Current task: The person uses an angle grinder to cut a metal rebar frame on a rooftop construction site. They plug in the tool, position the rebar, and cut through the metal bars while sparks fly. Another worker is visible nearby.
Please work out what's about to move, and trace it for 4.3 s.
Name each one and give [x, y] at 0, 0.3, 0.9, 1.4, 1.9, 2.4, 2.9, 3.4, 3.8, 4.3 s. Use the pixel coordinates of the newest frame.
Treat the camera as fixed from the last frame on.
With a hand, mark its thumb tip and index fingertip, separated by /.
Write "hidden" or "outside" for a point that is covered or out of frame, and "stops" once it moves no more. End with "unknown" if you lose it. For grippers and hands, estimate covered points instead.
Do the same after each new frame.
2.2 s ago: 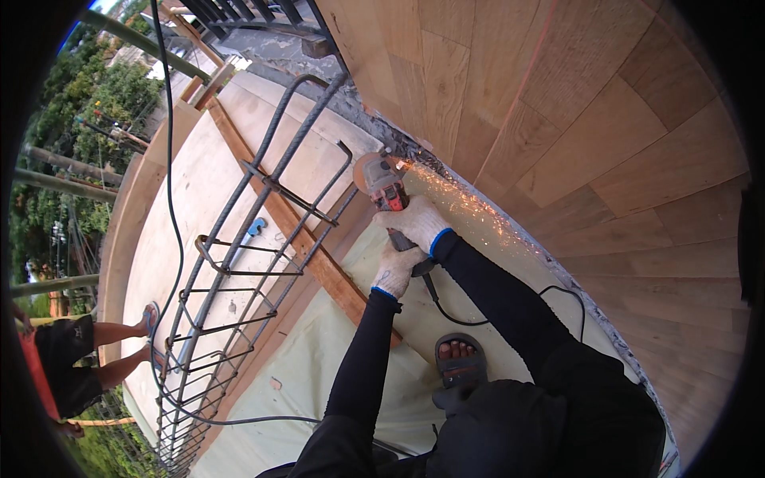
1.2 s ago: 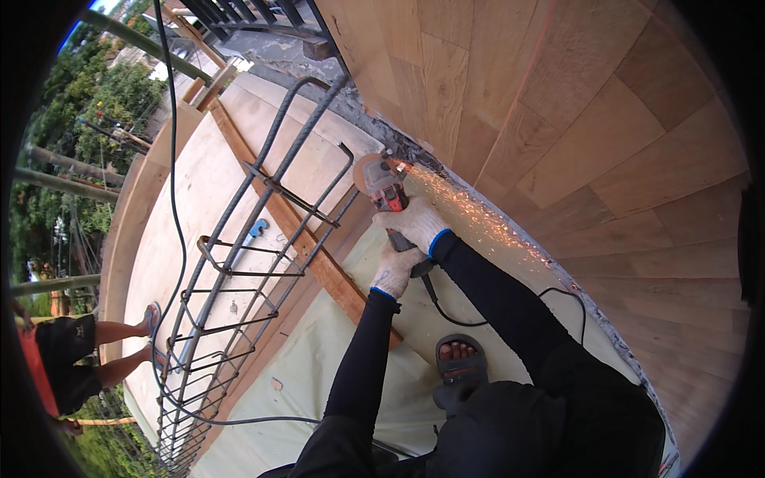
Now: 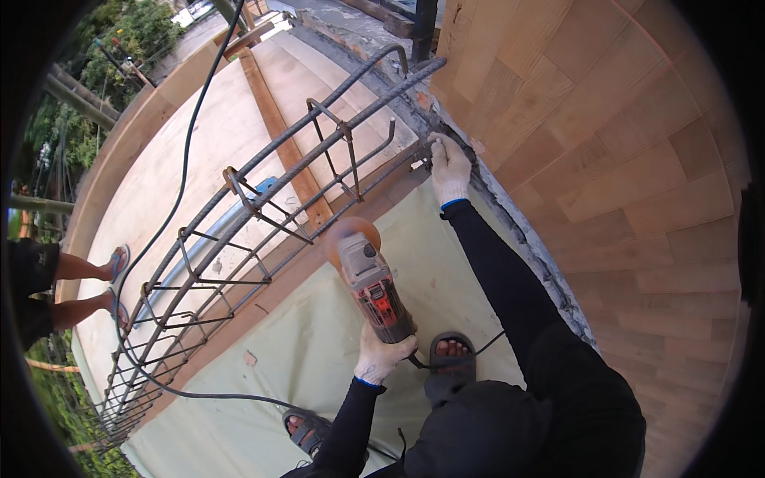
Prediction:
small metal rebar offcut: [432, 139] [430, 137] [432, 135] [437, 116] [444, 111] [441, 113] [437, 134] [435, 137] [433, 135] [444, 129]
left hand: [415, 340]/[404, 311] [416, 343]/[406, 317] [414, 342]/[405, 321] [414, 341]/[398, 316] [415, 339]/[399, 314] [412, 341]/[398, 315] [410, 343]/[395, 321] stops
right hand: [437, 142]/[434, 136] [435, 140]/[431, 137] [438, 135]/[432, 135] [439, 141]/[441, 138] [448, 136]/[452, 139] [443, 136]/[442, 129] [441, 134]/[437, 131] [443, 134]/[435, 136] [443, 129]/[434, 136] [445, 122]/[437, 130]

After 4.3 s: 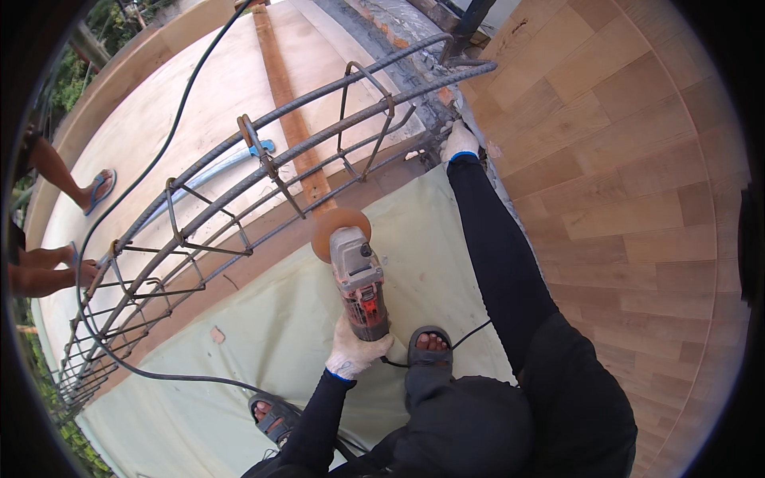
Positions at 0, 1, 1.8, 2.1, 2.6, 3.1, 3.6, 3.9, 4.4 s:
red and grey angle grinder: [359, 281] [390, 257] [400, 175] [391, 162] [391, 156] stops
small metal rebar offcut: [449, 127] [473, 252] hidden hidden hidden hidden hidden hidden hidden
left hand: [390, 334]/[379, 314] [410, 318]/[401, 296] [420, 234]/[420, 220] [411, 217]/[412, 204] [410, 209]/[410, 196] [410, 206]/[408, 194] [411, 207]/[410, 195] [408, 208]/[409, 195] [412, 202]/[411, 191]
right hand: [452, 120]/[442, 126] [465, 253]/[476, 253] [390, 201]/[396, 201] [380, 185]/[388, 187] [377, 179]/[387, 181] [374, 176]/[384, 178] stops

